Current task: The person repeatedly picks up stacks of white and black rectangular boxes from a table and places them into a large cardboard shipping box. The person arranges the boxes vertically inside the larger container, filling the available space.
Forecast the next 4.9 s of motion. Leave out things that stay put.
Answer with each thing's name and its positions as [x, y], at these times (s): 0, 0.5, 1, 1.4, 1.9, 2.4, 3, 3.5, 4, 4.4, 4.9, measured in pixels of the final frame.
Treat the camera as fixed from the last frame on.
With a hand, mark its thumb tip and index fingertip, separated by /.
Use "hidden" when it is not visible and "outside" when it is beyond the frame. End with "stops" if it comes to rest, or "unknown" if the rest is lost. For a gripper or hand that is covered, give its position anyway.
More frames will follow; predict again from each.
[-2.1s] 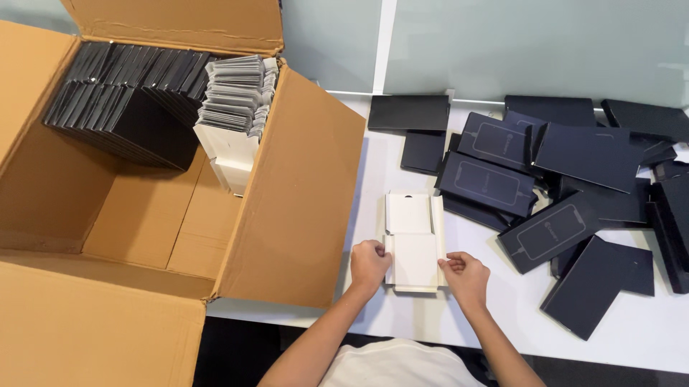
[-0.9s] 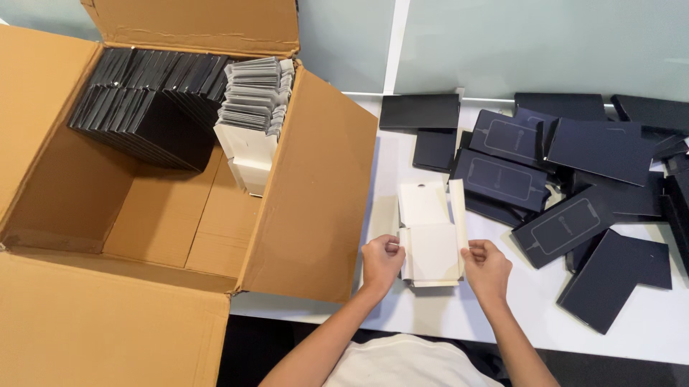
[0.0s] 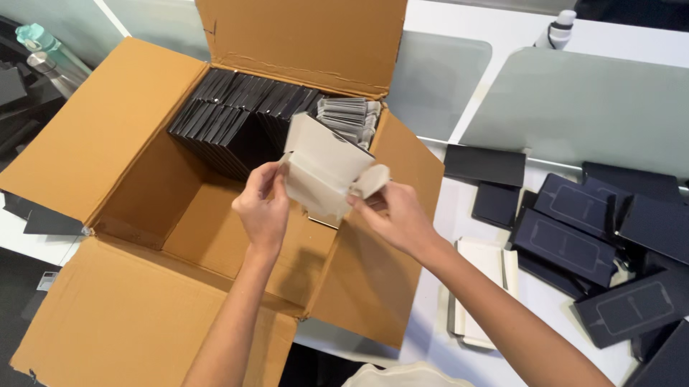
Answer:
white folded cardboard box insert: [326, 170] [310, 169] [307, 163] [314, 167] [318, 170] [322, 169] stops
white folded cardboard box insert: [484, 288] [484, 288] [484, 288] [484, 288] [484, 288] [484, 288] [484, 288] [470, 280] [471, 280] [478, 279] [482, 269]
left hand: [279, 173]/[276, 163] [288, 181]/[286, 180] [314, 175]/[288, 171] [318, 176]/[292, 172] [322, 181]/[286, 181] [308, 173]/[290, 189] [407, 221]/[408, 208] [450, 273]/[449, 267] [447, 286]/[446, 282] [455, 286]/[450, 284] [456, 282]/[450, 280]
right hand: [355, 199]/[359, 187] [330, 169]/[339, 161] [329, 163]/[341, 162] [327, 166]/[337, 148] [332, 168]/[337, 148] [336, 181]/[342, 169] [477, 263]/[487, 250] [506, 298]/[513, 292] [507, 301]/[512, 302] [521, 300]/[524, 299] [524, 293]/[528, 287]

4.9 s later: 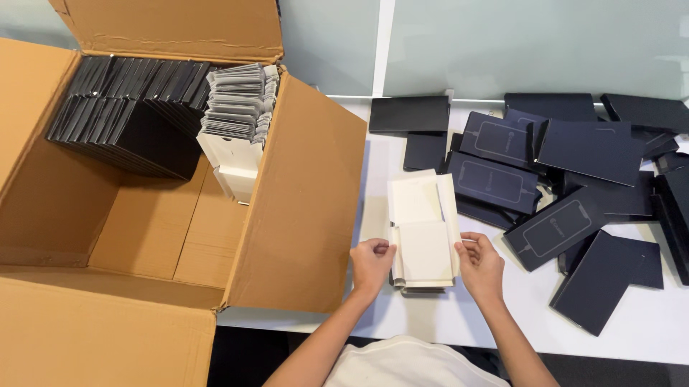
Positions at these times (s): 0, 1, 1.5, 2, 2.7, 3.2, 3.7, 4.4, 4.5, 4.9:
white folded cardboard box insert: [423, 227] [200, 139] [225, 157] [231, 165] stops
left hand: [393, 246]/[389, 245] [164, 162]/[158, 154] [208, 172]/[207, 173] [218, 176]/[216, 177] [246, 169]/[220, 166] [249, 168]/[201, 173] [376, 230]/[374, 221] [391, 250]/[389, 248] stops
right hand: [458, 243]/[461, 237] [236, 181]/[239, 152] [234, 157]/[242, 140] [235, 150]/[236, 136] [233, 153]/[239, 132] [243, 176]/[252, 162] [426, 226]/[433, 217] [450, 255]/[455, 250] stops

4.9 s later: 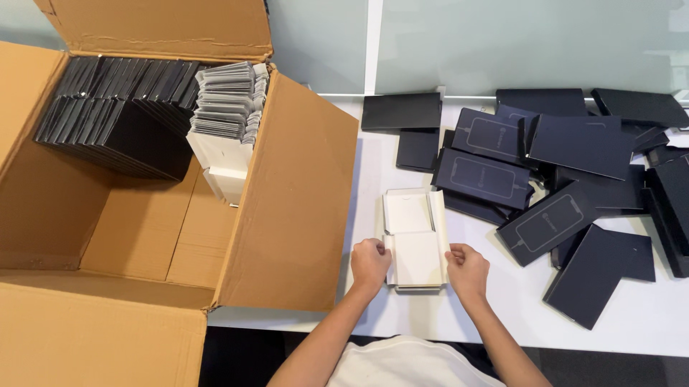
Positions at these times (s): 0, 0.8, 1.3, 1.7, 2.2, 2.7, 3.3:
white folded cardboard box insert: [415, 236] [373, 183] [207, 135] [195, 137] [206, 147] [220, 164] [232, 172]
left hand: [385, 252]/[383, 249] [334, 213]/[328, 200] [167, 163]/[159, 149] [188, 157]/[183, 153] [185, 160]/[184, 156] [204, 174]/[201, 174] [216, 185]/[214, 195]
right hand: [449, 253]/[451, 247] [409, 208]/[414, 204] [254, 179]/[255, 157] [215, 167]/[215, 140] [227, 174]/[231, 154] [221, 155]/[227, 128] [224, 157]/[229, 134]

